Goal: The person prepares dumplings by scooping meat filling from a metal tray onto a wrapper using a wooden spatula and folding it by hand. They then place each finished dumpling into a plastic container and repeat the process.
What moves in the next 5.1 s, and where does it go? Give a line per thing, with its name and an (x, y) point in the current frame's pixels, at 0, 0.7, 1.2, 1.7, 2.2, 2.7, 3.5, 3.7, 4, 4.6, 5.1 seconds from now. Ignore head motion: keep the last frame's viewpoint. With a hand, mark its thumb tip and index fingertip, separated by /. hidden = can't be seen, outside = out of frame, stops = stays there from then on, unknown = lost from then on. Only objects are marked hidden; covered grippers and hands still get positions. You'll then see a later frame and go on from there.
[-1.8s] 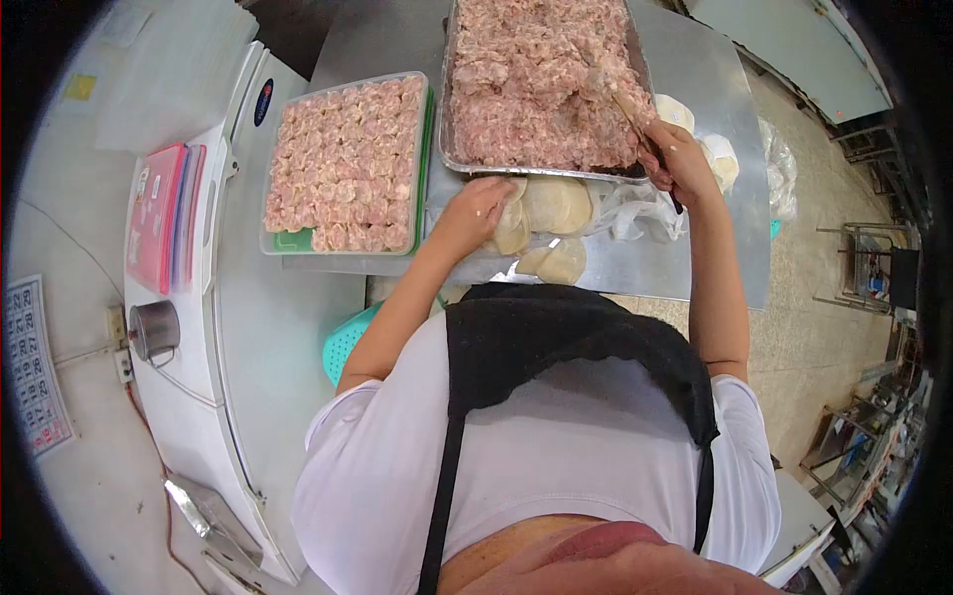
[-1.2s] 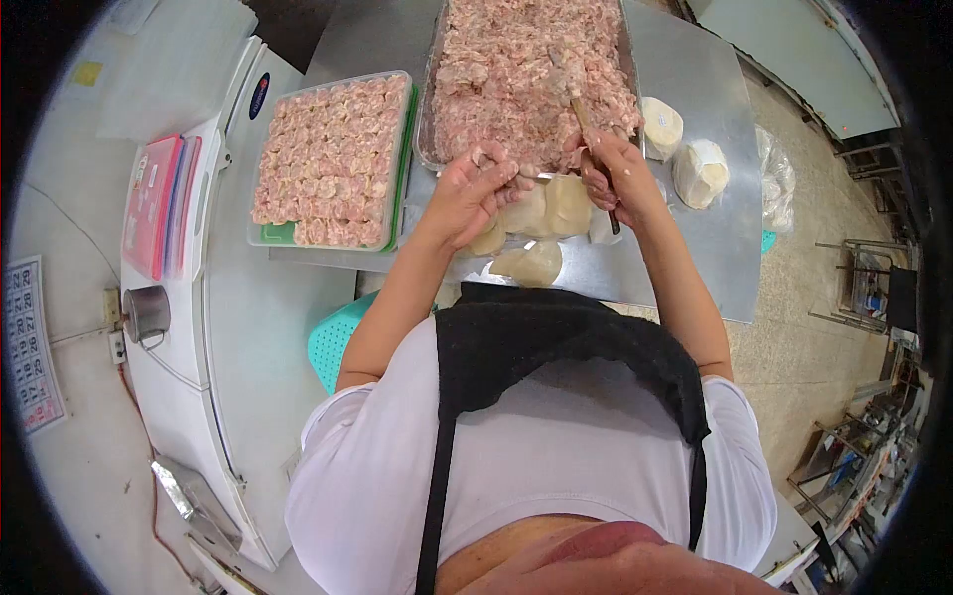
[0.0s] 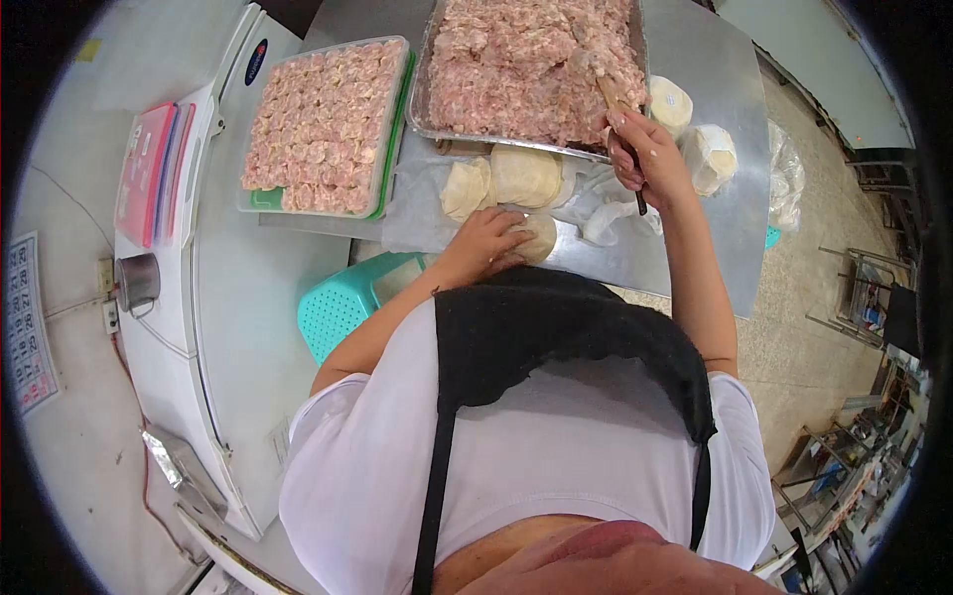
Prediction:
wooden spatula: (616, 116) (571, 100) (534, 79) (551, 73) (602, 68) (588, 75) (534, 101) (446, 93) (308, 150) (446, 152) (475, 148)
round dumpling wrapper: (532, 238) (452, 93) (463, 50) (486, 48) (538, 49) (536, 57) (472, 93) (397, 101) (295, 147) (258, 194) (280, 190)
left hand: (523, 247)/(526, 236) (428, 75)/(446, 67) (387, 26)/(463, 13) (434, 10)/(483, 15) (564, 61)/(564, 11) (563, 75)/(557, 49) (497, 118)/(497, 60) (420, 136)/(410, 87) (298, 180)/(293, 121) (255, 210)/(243, 180) (265, 197)/(261, 167)
right hand: (614, 113)/(598, 123) (579, 95)/(556, 114) (558, 91)/(563, 74) (584, 88)/(580, 68) (639, 88)/(621, 85) (628, 91)/(612, 75) (578, 125)/(565, 102) (498, 108)/(492, 83) (334, 160)/(332, 128) (449, 172)/(449, 165) (486, 177)/(483, 171)

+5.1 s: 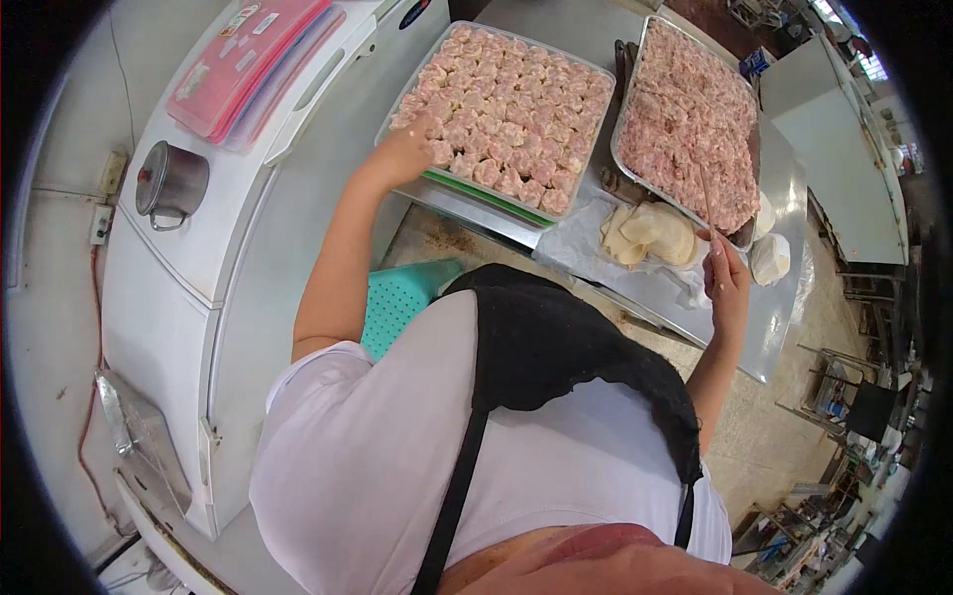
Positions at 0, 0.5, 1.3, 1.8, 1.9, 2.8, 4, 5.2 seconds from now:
wooden spatula: (709, 213) (770, 202) (743, 209) (747, 210) (729, 210) (740, 177) (752, 184) (744, 202)
round dumpling wrapper: hidden hidden (671, 244) (676, 218) (679, 214) (712, 135) (740, 147) (737, 182)
left hand: (428, 151)/(428, 116) (450, 161)/(440, 134) (676, 228)/(666, 227) (670, 194)/(671, 189) (670, 188)/(674, 187) (677, 76)/(707, 105) (740, 168)/(732, 135) (734, 200)/(731, 170)
right hand: (717, 238)/(701, 230) (781, 202)/(786, 214) (753, 215)/(750, 222) (750, 218)/(749, 227) (744, 214)/(740, 223) (758, 203)/(757, 193) (764, 198)/(761, 182) (759, 223)/(751, 208)

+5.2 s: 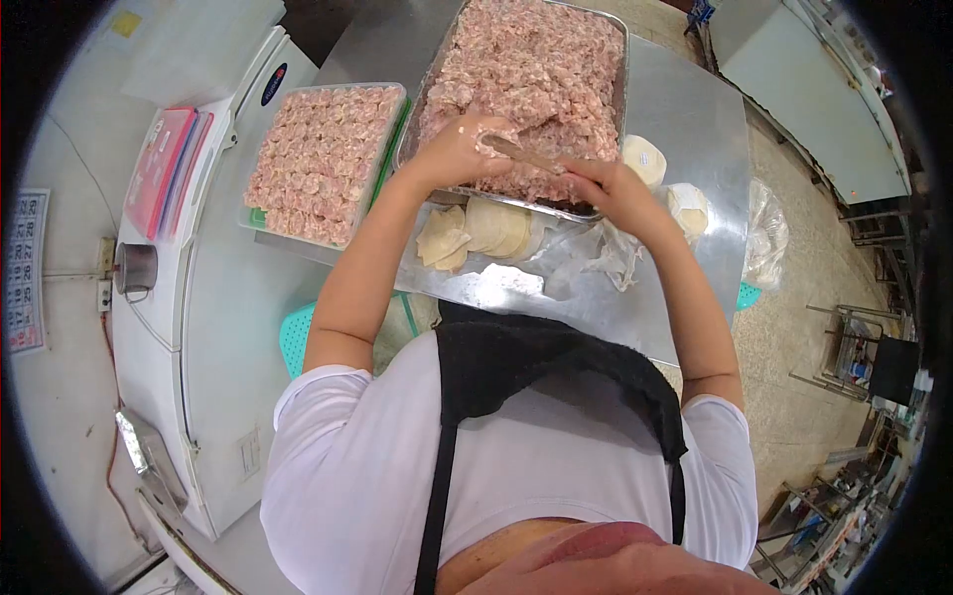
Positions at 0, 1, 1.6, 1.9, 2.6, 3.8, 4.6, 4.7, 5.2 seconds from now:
wooden spatula: (539, 161) (510, 164) (421, 175) (477, 181) (519, 213) hidden hidden hidden (566, 182)
round dumpling wrapper: (494, 143) (474, 145) (235, 188) (236, 212) hidden (259, 217) stops
round dumpling wrapper: hidden hidden hidden hidden hidden (417, 237) (421, 133) (410, 140) (474, 175)
left hand: (512, 165)/(510, 129) (497, 179)/(496, 139) (245, 203)/(241, 182) (241, 219)/(228, 189) (254, 204)/(256, 178) (421, 235)/(419, 221) (415, 123)/(429, 111) (407, 125)/(418, 116) (467, 159)/(479, 151)
right hand: (569, 179)/(563, 164) (558, 184)/(553, 160) (423, 190)/(428, 170) (476, 215)/(486, 196) (520, 238)/(515, 231) (533, 259)/(541, 259) (616, 124)/(625, 127) (608, 146)/(616, 152) (571, 174)/(580, 192)

